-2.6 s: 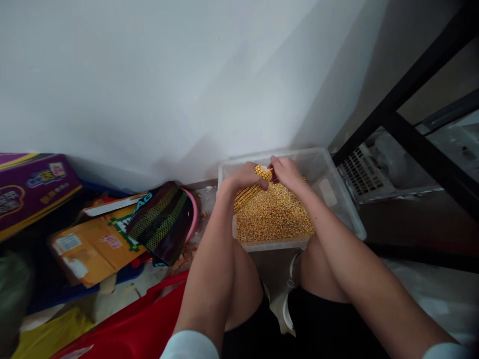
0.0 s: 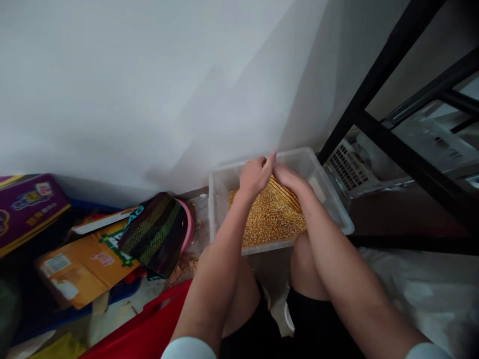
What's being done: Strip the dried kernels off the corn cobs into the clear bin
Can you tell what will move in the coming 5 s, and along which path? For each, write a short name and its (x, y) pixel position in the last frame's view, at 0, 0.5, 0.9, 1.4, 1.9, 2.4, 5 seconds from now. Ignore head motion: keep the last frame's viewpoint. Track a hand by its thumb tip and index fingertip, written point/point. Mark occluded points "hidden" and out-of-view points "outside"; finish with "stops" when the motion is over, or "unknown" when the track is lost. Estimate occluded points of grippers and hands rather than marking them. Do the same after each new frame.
yellow ear of dried corn: (283, 192) (278, 195) (276, 194) (276, 195) (272, 193) (276, 198) (279, 194)
left hand: (273, 153)/(269, 171) (263, 153)/(264, 173) (258, 156)/(260, 173) (258, 156)/(258, 176) (259, 153)/(259, 173) (261, 159)/(255, 180) (260, 173)/(260, 176)

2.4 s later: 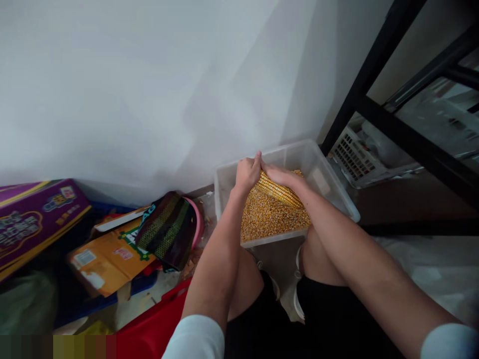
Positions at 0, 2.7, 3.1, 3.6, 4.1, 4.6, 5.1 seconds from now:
left hand: (261, 153)/(257, 173) (262, 166)/(262, 169) (261, 163)/(261, 168) (260, 169)/(261, 162) (264, 162)/(267, 159) stops
right hand: (258, 159)/(256, 171) (265, 156)/(262, 167) (262, 156)/(263, 167) (265, 155)/(259, 172) (274, 151)/(259, 176) stops

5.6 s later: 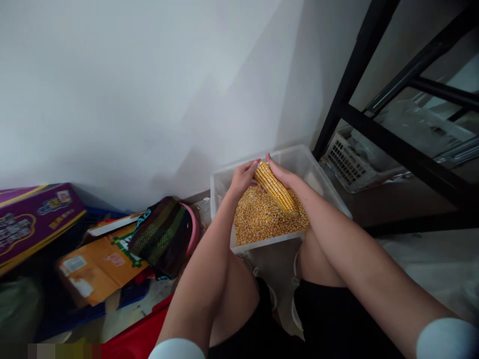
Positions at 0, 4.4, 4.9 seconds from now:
yellow ear of dried corn: (274, 186) (277, 195) (268, 198)
left hand: (257, 161)/(260, 160) (255, 170)/(256, 177) unknown

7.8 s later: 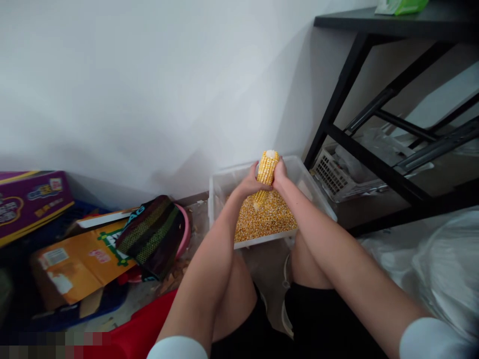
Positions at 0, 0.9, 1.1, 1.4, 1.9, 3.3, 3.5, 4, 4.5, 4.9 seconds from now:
yellow ear of dried corn: (264, 177) (253, 194) (257, 199) (255, 199) (243, 198) (249, 198) (246, 196) (244, 192) stops
bare dark red corn cob: hidden hidden hidden (282, 181) hidden (272, 183) (274, 189) (272, 188) (270, 187) (268, 186)
left hand: (273, 187)/(259, 162) (262, 204)/(263, 190) (264, 208)/(266, 192) (261, 209)/(263, 193) (254, 207)/(256, 194) (266, 207)/(259, 195) (263, 204)/(255, 193) (262, 194)/(254, 187) (259, 195)/(253, 186) (259, 195)/(250, 185)
right hand: (279, 155)/(262, 160) (269, 164)/(269, 178) (272, 168)/(273, 183) (280, 169)/(277, 181) (252, 179)/(261, 190) (267, 174)/(268, 187) (264, 171)/(264, 185) unknown

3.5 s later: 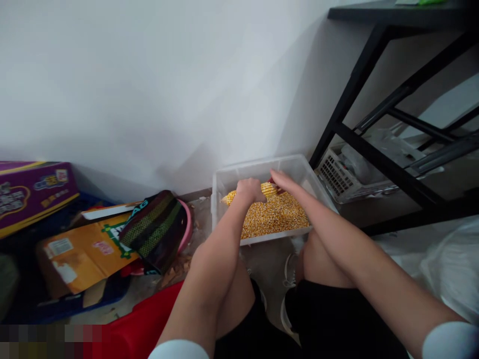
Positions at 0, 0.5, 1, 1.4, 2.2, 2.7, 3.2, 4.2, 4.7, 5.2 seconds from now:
bare dark red corn cob: (278, 187) (277, 186) (275, 185) (273, 184) stops
left hand: (267, 202)/(259, 190) (267, 192)/(259, 184) (264, 192)/(257, 184) (263, 192)/(254, 182) (263, 195)/(254, 184) (262, 195)/(253, 184) (262, 196)/(254, 184) (259, 192)/(255, 192) (262, 192)/(258, 192) (263, 191)/(259, 190)

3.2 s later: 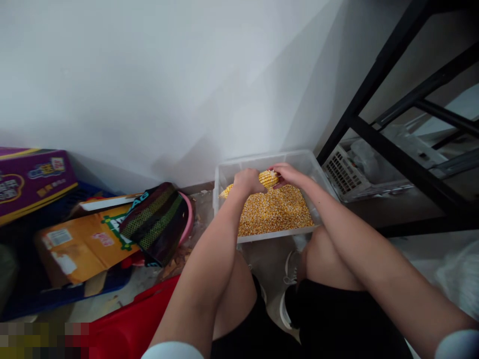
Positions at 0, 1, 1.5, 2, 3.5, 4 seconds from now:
bare dark red corn cob: (279, 182) (274, 183) (275, 182) (276, 182) (273, 170) (277, 172)
right hand: (273, 170)/(268, 172) (266, 171)/(261, 171) (267, 162)/(267, 174) (266, 157)/(267, 173) (273, 154)/(269, 171) (278, 159)/(271, 173)

